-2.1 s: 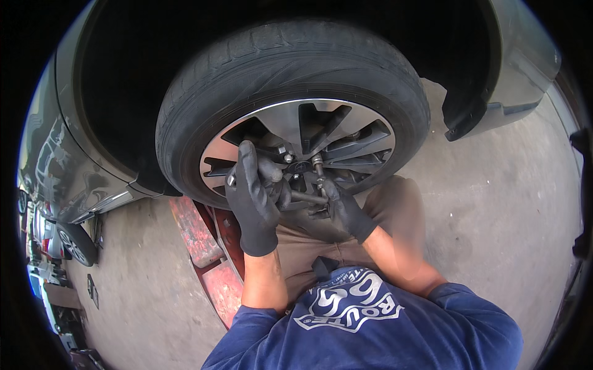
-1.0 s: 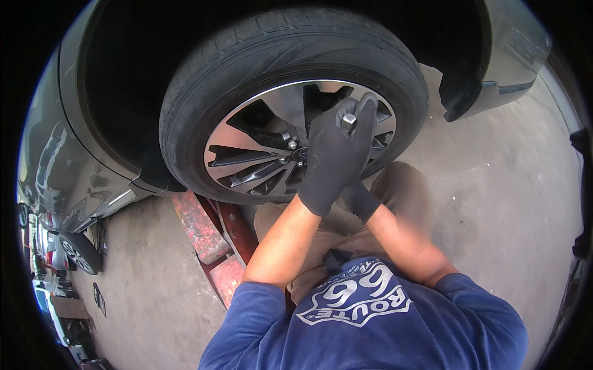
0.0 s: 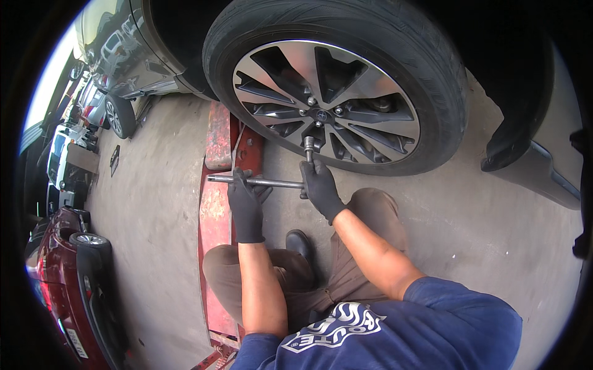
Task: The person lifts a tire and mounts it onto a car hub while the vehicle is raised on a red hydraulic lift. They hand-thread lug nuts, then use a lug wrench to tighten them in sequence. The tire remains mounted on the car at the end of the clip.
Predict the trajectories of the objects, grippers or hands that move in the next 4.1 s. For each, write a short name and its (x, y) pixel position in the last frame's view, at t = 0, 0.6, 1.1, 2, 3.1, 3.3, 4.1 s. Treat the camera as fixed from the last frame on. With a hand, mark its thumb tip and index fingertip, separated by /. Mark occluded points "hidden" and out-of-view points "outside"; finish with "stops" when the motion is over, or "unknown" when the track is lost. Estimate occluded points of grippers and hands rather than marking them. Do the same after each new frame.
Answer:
L-shaped lug wrench: (276, 183) (300, 162) (289, 142) (305, 165) (299, 160) (294, 154) (306, 140)
left hand: (238, 168)/(254, 169) (276, 156)/(288, 158) (272, 135)/(278, 129) (299, 170)/(318, 177) (278, 161)/(295, 157) (280, 145)/(274, 139) (283, 120)/(294, 132)
right hand: (302, 161)/(304, 170) (311, 142)/(321, 148) (320, 137)/(318, 139) (311, 144)/(317, 141) (314, 138)/(312, 132) (353, 139)/(353, 134) (314, 146)/(314, 143)

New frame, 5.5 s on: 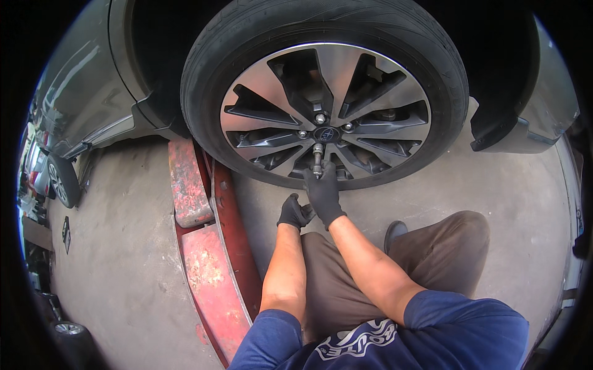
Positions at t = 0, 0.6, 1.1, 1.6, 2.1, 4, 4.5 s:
L-shaped lug wrench: (317, 172) (280, 182) (334, 193) (314, 187) (317, 171) (319, 165) (312, 167)
left hand: (296, 191)/(307, 198) (220, 167)/(235, 171) (392, 189)/(393, 184) (260, 200)/(275, 196) (301, 196)/(311, 198) (356, 157)/(352, 150) (338, 188)/(334, 182)
right hand: (300, 170)/(308, 169) (310, 161)/(308, 164) (350, 250)/(352, 247) (313, 192)/(315, 200) (305, 166)/(310, 167) (317, 177)/(306, 178) (310, 175)/(321, 170)

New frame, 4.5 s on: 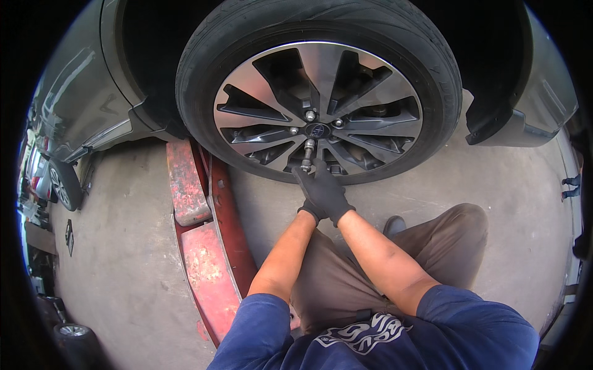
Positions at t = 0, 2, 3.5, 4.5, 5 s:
L-shaped lug wrench: (307, 164) (344, 174) (300, 147) (308, 142) (317, 145)
left hand: (333, 184)/(329, 178) (310, 153)/(321, 156) (273, 129)/(266, 125) (295, 63)/(308, 96) (305, 68)/(307, 66)
right hand: (304, 172)/(315, 167) (377, 166)/(379, 162) (382, 145)/(363, 145) (310, 162)/(318, 152) (316, 155)/(321, 151)

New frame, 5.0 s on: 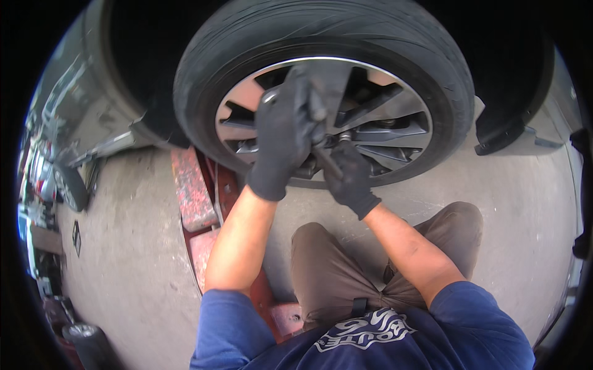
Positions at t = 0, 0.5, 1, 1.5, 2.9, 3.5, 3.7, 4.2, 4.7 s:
L-shaped lug wrench: (323, 157) (254, 285) (249, 327) stops
left hand: (311, 87)/(313, 82) (206, 317)/(208, 312) (274, 343)/(254, 344) (280, 340)/(268, 340) unknown
right hand: (323, 166)/(328, 162) (276, 263)/(277, 257) (255, 313)/(238, 307) (290, 235)/(281, 214) (264, 196)/(270, 191) (46, 218)/(52, 211) (62, 228)/(69, 224) (70, 190)/(75, 192) (62, 193)/(66, 193)

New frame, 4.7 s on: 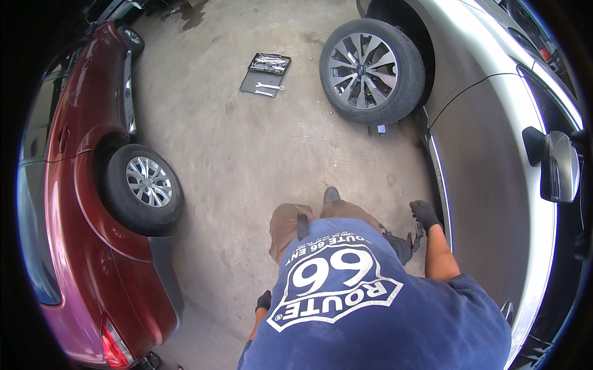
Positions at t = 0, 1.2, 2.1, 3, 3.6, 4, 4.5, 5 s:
chrome lug nut: hidden (336, 120) (320, 124) hidden hidden hidden hidden hidden
left hand: (273, 295)/(272, 297) (310, 124)/(314, 129) (307, 126)/(312, 127) (291, 94)/(287, 98) (391, 195)/(387, 193) (383, 260)/(383, 254) outside (349, 368)/(350, 362)
right hand: (412, 204)/(411, 207) (331, 122)/(342, 124) (320, 121)/(320, 127) (299, 250)/(298, 252) outside (245, 286)/(244, 282) (258, 316)/(259, 313) outside

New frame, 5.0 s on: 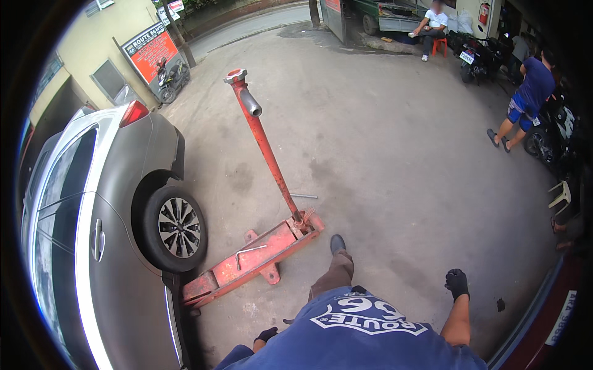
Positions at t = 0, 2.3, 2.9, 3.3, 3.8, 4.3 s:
right hand: (448, 276)/(448, 274) (273, 116)/(274, 116) (214, 163)/(216, 163) (223, 172)/(226, 170) (224, 167)/(230, 165) (218, 213)/(217, 214)

